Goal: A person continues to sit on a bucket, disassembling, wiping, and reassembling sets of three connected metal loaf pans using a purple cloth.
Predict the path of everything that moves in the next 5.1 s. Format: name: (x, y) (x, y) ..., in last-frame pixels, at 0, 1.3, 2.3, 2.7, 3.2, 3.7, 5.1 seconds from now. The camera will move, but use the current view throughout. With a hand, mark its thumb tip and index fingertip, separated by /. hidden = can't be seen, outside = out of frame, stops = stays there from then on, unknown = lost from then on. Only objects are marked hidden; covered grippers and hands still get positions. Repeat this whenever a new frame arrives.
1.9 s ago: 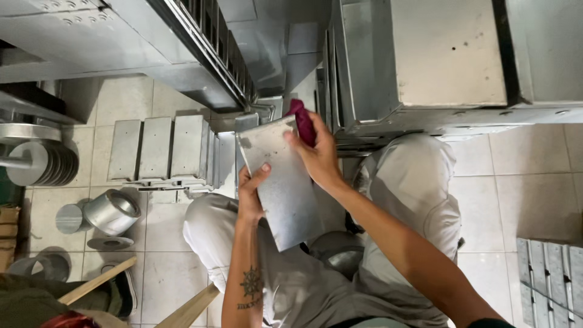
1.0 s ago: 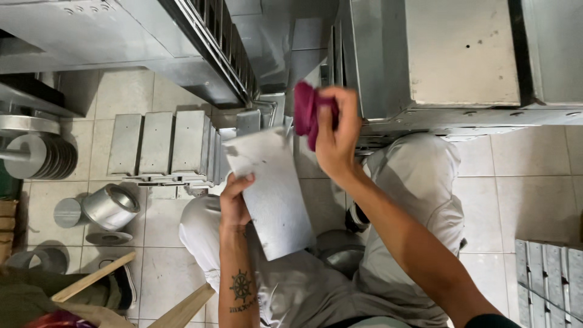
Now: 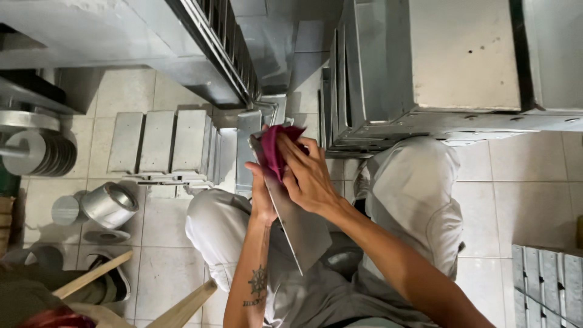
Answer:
stained metal loaf pan lid: (291, 208) (276, 179) (246, 150) (235, 156) (240, 152) (255, 161) (510, 249)
purple cloth: (277, 148) (280, 149) (312, 179) (300, 199) (313, 182) (286, 215) hidden
left hand: (247, 161)/(284, 174) (246, 165)/(266, 145) (259, 169)/(261, 157) (247, 169)/(251, 138) (247, 171)/(250, 150) (228, 162)/(265, 139) (439, 243)/(505, 252)
right hand: (289, 173)/(274, 143) (279, 177)/(273, 147) (303, 185)/(300, 168) (306, 185)/(300, 189) (307, 174)/(308, 170) (293, 235)/(284, 224) outside/(562, 241)

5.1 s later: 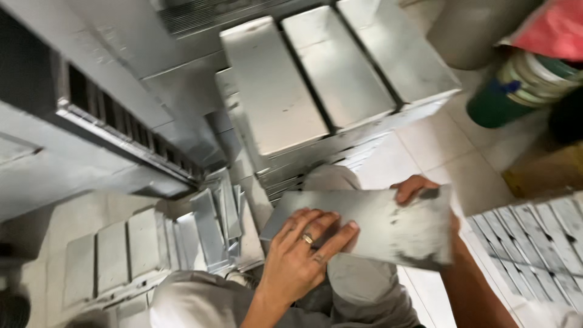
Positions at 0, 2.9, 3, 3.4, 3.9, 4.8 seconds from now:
stained metal loaf pan lid: (364, 226) (416, 213) (417, 200) (408, 173) (424, 164) (423, 157)
purple cloth: hidden (429, 157) (425, 154) (441, 167) (427, 119) (427, 120)
right hand: (451, 224)/(403, 206) (418, 142)/(409, 157) (416, 136)/(413, 156) (436, 151)/(416, 147) (428, 106)/(421, 107) (417, 106)/(412, 112)

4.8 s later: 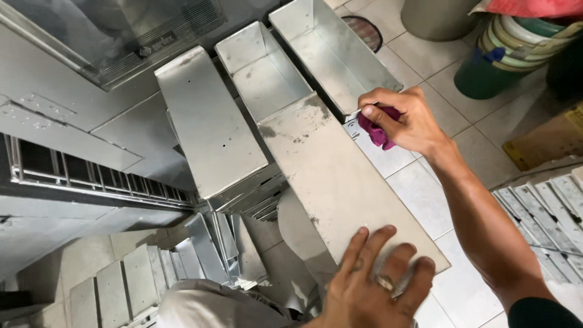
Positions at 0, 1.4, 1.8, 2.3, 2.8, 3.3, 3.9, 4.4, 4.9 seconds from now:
stained metal loaf pan lid: (344, 189) (269, 81) (271, 86) (254, 101) (246, 98) (284, 129) stops
purple cloth: (377, 126) (376, 127) (374, 124) (350, 149) (342, 144) (237, 243) (218, 249) (221, 243) (187, 268)
shiny metal loaf pan lid: hidden hidden hidden hidden hidden (173, 237) (203, 249) (184, 260) (202, 240)
set of three connected metal loaf pans: (271, 91) (271, 91) (274, 94) (260, 104) (252, 103) (291, 132) stops
left hand: (422, 280)/(427, 269) (321, 139)/(317, 121) (301, 164)/(277, 141) (300, 170)/(265, 143) (284, 155)/(261, 141) (198, 244)/(209, 249) (233, 282)/(213, 280) (176, 279)/(173, 285) (164, 292)/(169, 283)
right hand: (363, 113)/(361, 118) (359, 109)/(352, 113) (351, 123)/(348, 119) (337, 138)/(333, 139) (333, 132)/(325, 128) (235, 270)/(225, 235) (226, 243)/(219, 250) (231, 237)/(223, 237) (199, 290)/(192, 289)

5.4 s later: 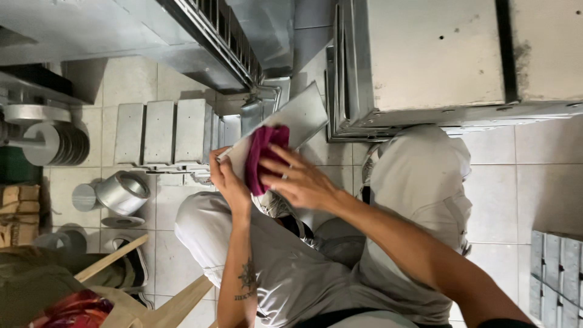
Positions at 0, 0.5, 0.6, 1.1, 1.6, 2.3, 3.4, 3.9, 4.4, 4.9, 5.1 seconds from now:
purple cloth: (265, 157) (278, 135) (290, 125) (308, 137) (271, 202) (288, 167) (294, 153) (278, 195) (265, 217) (269, 214) (267, 212)
shiny metal loaf pan lid: (276, 135) (253, 150) (250, 149) (247, 159) (248, 142) (283, 149) (284, 175) (239, 137) (232, 136) (232, 134) (222, 136)
left hand: (231, 163)/(239, 157) (213, 168)/(221, 162) (207, 169)/(214, 166) (184, 167)/(182, 159) (230, 151)/(262, 135) (258, 158)/(290, 166) (285, 198)/(283, 166) (235, 166)/(265, 143) (229, 164)/(247, 137) (225, 161)/(246, 137) (217, 163)/(239, 134)
right hand: (274, 193)/(256, 187) (289, 163)/(274, 149) (294, 153)/(288, 139) (299, 147)/(313, 123) (274, 214)/(275, 214) (291, 156)/(273, 153) (283, 174)/(285, 138) (275, 208)/(259, 201) (271, 214)/(274, 213) (276, 205)/(284, 205) (280, 189)/(290, 192)

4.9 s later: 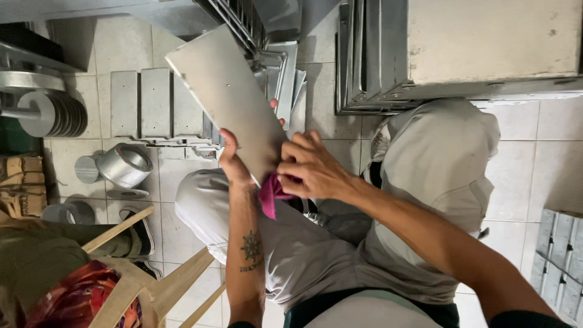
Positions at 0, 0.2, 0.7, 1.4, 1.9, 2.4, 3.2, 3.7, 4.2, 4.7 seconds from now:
purple cloth: (273, 191) (271, 189) (289, 136) (303, 132) (293, 158) (293, 131) (286, 138) (275, 178) (274, 152) (280, 142)
shiny metal loaf pan lid: (232, 105) (221, 106) (246, 117) (279, 131) (263, 104) (286, 140) (280, 133) (236, 120) (253, 119) (271, 128)
left hand: (225, 135)/(248, 108) (216, 138)/(240, 104) (255, 136)/(247, 127) (275, 139)/(263, 116) (289, 137)/(240, 88) (274, 135)/(297, 119) (257, 129)/(287, 123) (208, 134)/(232, 101) (233, 129)/(270, 112) (250, 132)/(273, 112)
right hand: (281, 182)/(289, 182) (285, 166)/(295, 169) (295, 146)/(293, 117) (304, 130)/(311, 112) (289, 160)/(285, 144) (288, 153)/(278, 126) (293, 163)/(275, 148) (282, 195)/(267, 187) (286, 169)/(272, 157) (282, 164)/(267, 143)

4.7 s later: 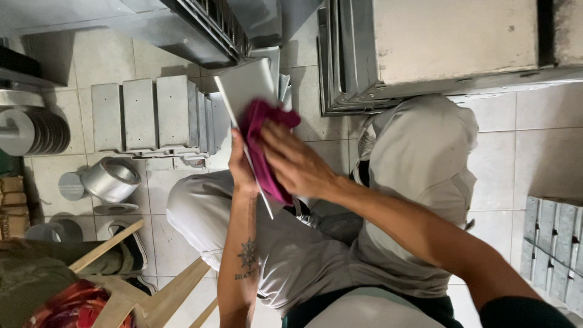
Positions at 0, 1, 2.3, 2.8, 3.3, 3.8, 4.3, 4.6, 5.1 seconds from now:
purple cloth: (266, 146) (283, 120) (293, 144) (271, 150) (277, 130) (284, 133) (288, 116) (272, 138) (263, 159)
shiny metal loaf pan lid: (257, 132) (276, 141) (264, 125) (260, 141) (280, 158) (289, 172) (289, 171) (260, 143) (194, 143)
left hand: (236, 137)/(259, 116) (282, 137)/(283, 112) (254, 126)/(219, 108) (245, 128)/(274, 122) (254, 130)/(285, 121) (267, 144)/(294, 132) (286, 140)/(288, 134) (235, 143)/(266, 120) (162, 169)/(174, 119)
right hand: (270, 168)/(254, 148) (286, 139)/(276, 110) (288, 142)/(288, 128) (270, 161)/(260, 135) (280, 151)/(265, 128) (284, 143)/(271, 119) (290, 131)/(281, 105) (272, 178)/(257, 162) (268, 182)/(262, 174)

